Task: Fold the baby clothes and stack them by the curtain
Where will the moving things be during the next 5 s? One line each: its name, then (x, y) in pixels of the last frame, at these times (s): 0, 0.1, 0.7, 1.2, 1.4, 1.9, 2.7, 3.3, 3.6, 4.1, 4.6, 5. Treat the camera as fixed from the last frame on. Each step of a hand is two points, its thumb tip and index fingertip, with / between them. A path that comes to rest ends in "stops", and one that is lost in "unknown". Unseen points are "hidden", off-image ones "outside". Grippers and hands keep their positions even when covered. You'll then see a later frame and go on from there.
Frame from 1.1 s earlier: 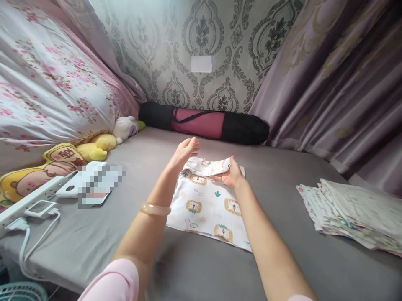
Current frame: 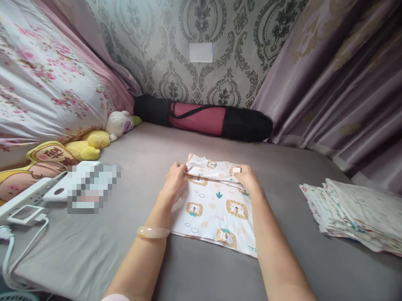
left hand: (182, 175)/(188, 172) (182, 175)/(187, 171) (181, 172)/(183, 171) (180, 175)/(186, 172) (179, 176)/(186, 175) (177, 175)/(183, 172) (196, 166)/(195, 159) (195, 167)/(193, 160) (194, 170)/(192, 156) (187, 212)/(194, 194) (164, 234)/(176, 217) (171, 184)/(169, 187)
right hand: (236, 173)/(235, 170) (241, 173)/(238, 169) (191, 154)/(193, 157) (189, 154)/(190, 155) (189, 153)/(189, 155) (190, 152)/(190, 153) (199, 169)/(203, 160) (220, 176)/(222, 165) (220, 180)/(221, 168) (224, 220)/(218, 199) (259, 277)/(244, 248) (273, 275)/(260, 262)

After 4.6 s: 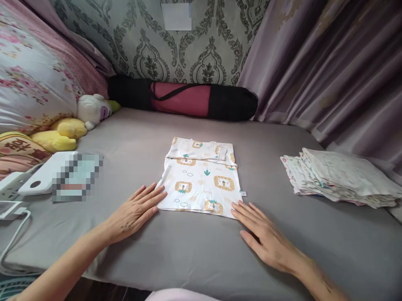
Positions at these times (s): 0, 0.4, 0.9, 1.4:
left hand: (157, 210)/(168, 195) (160, 166)/(159, 170) (167, 167)/(166, 171) (167, 166)/(166, 169)
right hand: (243, 231)/(230, 212) (253, 228)/(244, 220) (251, 230)/(242, 220) (250, 229)/(241, 221)

